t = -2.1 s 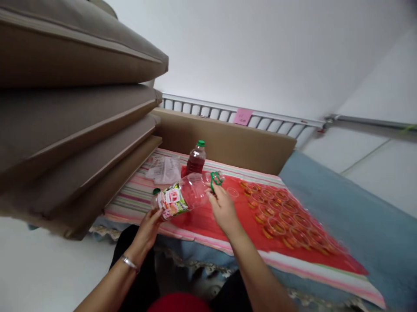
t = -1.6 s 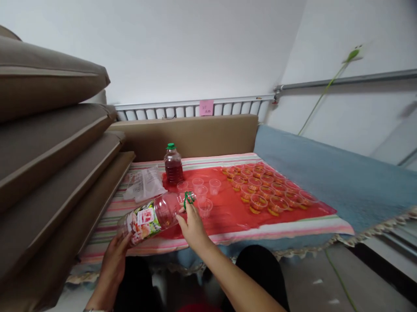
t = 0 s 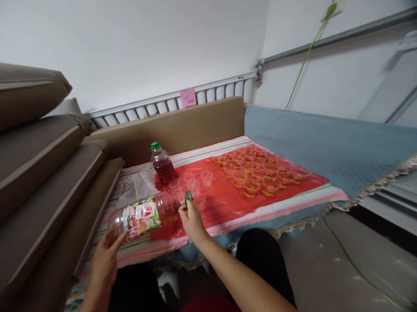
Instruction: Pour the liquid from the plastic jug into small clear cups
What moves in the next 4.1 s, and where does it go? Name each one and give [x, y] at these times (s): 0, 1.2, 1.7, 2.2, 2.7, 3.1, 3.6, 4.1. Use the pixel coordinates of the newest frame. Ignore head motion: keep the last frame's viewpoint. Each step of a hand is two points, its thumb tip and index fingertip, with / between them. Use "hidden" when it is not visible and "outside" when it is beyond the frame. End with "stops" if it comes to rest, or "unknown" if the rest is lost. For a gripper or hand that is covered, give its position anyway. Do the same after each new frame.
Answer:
left hand: [126, 230]/[118, 225] [128, 224]/[118, 219] [127, 223]/[117, 218] [126, 223]/[115, 218] [125, 224]/[114, 218] [124, 224]/[113, 218] [125, 224]/[114, 220] [133, 227]/[144, 219]
right hand: [182, 210]/[180, 206] [184, 207]/[182, 205] [184, 207]/[181, 206] [183, 208]/[181, 206] [182, 208]/[180, 206] [181, 208]/[180, 206] [182, 207]/[179, 206] [170, 181]/[167, 188]

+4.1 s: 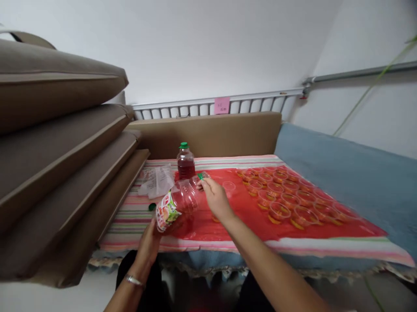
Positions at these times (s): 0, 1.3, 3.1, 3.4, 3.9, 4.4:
small clear plastic cup: [216, 217] [218, 213] [231, 172] stops
small clear plastic cup: [228, 189] [228, 189] [228, 189] [228, 189] [220, 212] [220, 212]
left hand: [157, 215]/[165, 211] [182, 200]/[172, 185] [181, 203]/[170, 188] [181, 199]/[169, 184] [182, 200]/[169, 185] [180, 206]/[168, 189]
right hand: [203, 182]/[198, 187] [222, 218]/[216, 216] [229, 172]/[228, 170] [234, 193]/[233, 192] [225, 216]/[223, 216] [177, 198]/[175, 195]

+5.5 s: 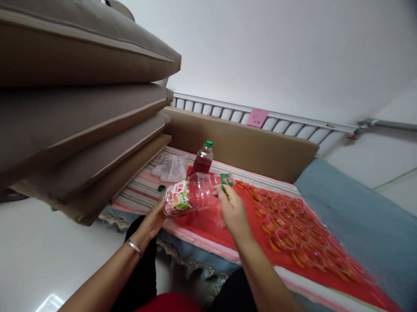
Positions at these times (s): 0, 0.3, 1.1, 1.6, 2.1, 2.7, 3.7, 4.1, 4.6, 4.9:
clear plastic jug with colorful label and green handle: [195, 192] [191, 201] [185, 201] [187, 198] [188, 194] [189, 193] [190, 193] [190, 193] [188, 193] [198, 192]
left hand: [166, 199]/[175, 198] [164, 202]/[166, 199] [162, 197]/[157, 191] [165, 193]/[159, 185] [170, 189]/[161, 182] [170, 188]/[163, 179] [174, 187]/[165, 178] [174, 188]/[164, 178] [168, 188]/[160, 180] [167, 189]/[172, 190]
right hand: [219, 187]/[214, 190] [210, 210]/[210, 208] [212, 213]/[213, 211] [214, 210]/[215, 208] [216, 209]/[217, 207] [216, 209]/[217, 208] [215, 209]/[217, 207] [215, 209]/[216, 208] [215, 207]/[217, 206] [226, 192]/[220, 197]

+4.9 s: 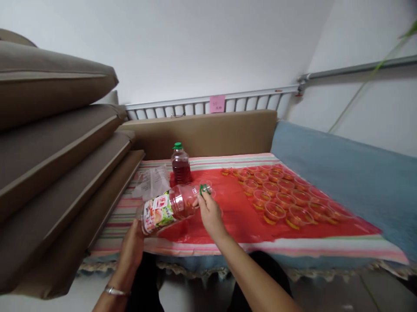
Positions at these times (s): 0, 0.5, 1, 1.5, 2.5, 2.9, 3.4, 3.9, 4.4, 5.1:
clear plastic jug with colorful label and green handle: [173, 205] [172, 209] [169, 210] [169, 211] [170, 206] [171, 207] [171, 202] [170, 214] [179, 221] [162, 216]
small clear plastic cup: [215, 214] [215, 214] [215, 214] [216, 216] [231, 178] stops
left hand: [139, 216]/[149, 212] [158, 217]/[158, 213] [174, 208]/[161, 187] [172, 208]/[160, 189] [170, 212]/[159, 194] [172, 210]/[159, 191] [175, 209]/[163, 190] [154, 224]/[154, 220] [157, 238]/[172, 234] [139, 228]/[141, 223]
right hand: [199, 195]/[196, 201] [178, 191]/[177, 197] [201, 197]/[198, 191] [219, 221]/[215, 224] [230, 180]/[229, 180] [228, 178]/[229, 175] [168, 205]/[166, 200] [185, 195]/[184, 206] [193, 186]/[191, 194] [189, 196]/[188, 202]

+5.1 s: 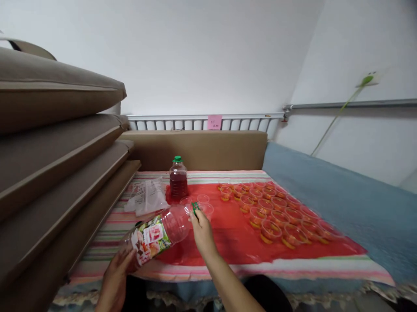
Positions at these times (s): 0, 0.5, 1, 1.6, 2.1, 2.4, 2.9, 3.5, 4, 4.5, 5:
clear plastic jug with colorful label and green handle: [162, 232] [164, 223] [169, 214] [173, 208] [174, 207] [173, 207] [173, 205] [171, 209] [177, 213] [166, 230] [167, 225]
left hand: [136, 247]/[136, 241] [139, 234]/[136, 229] [146, 221]/[140, 216] [149, 213]/[142, 206] [150, 210]/[143, 203] [150, 209]/[143, 202] [150, 208]/[142, 201] [148, 214]/[142, 210] [157, 228]/[163, 227] [171, 231]/[159, 210] [172, 225]/[158, 205]
right hand: [192, 211]/[190, 218] [194, 213]/[190, 213] [198, 213]/[194, 212] [200, 211]/[196, 208] [200, 211]/[197, 207] [199, 210]/[197, 207] [199, 210]/[196, 206] [200, 206]/[196, 204] [195, 189]/[190, 192] [162, 218]/[156, 217] [212, 218]/[208, 210]

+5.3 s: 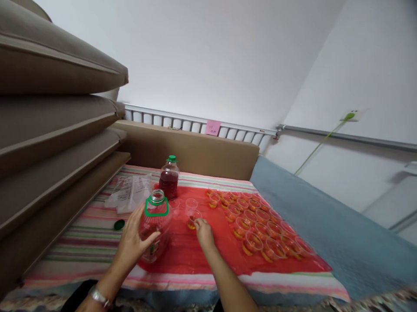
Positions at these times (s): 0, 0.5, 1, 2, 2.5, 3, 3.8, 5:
clear plastic jug with colorful label and green handle: [154, 230] [156, 228] [157, 225] [153, 229] [142, 240] [140, 236] [142, 226] [151, 231]
small clear plastic cup: [194, 221] [219, 214] stops
small clear plastic cup: [192, 206] [192, 206] [192, 206] [198, 233] stops
left hand: [157, 229]/[146, 206] [156, 229]/[145, 205] [156, 229]/[145, 206] [159, 232]/[147, 206] [75, 226]/[120, 207] [103, 241]/[112, 241] [121, 252]/[130, 238] [126, 238]/[117, 223]
right hand: [197, 223]/[193, 222] [223, 215]/[219, 217] [220, 214]/[221, 210] [198, 238]/[198, 234] [191, 230]/[189, 221] [151, 210]/[154, 211] [161, 188]/[162, 195] [185, 232]/[182, 228]

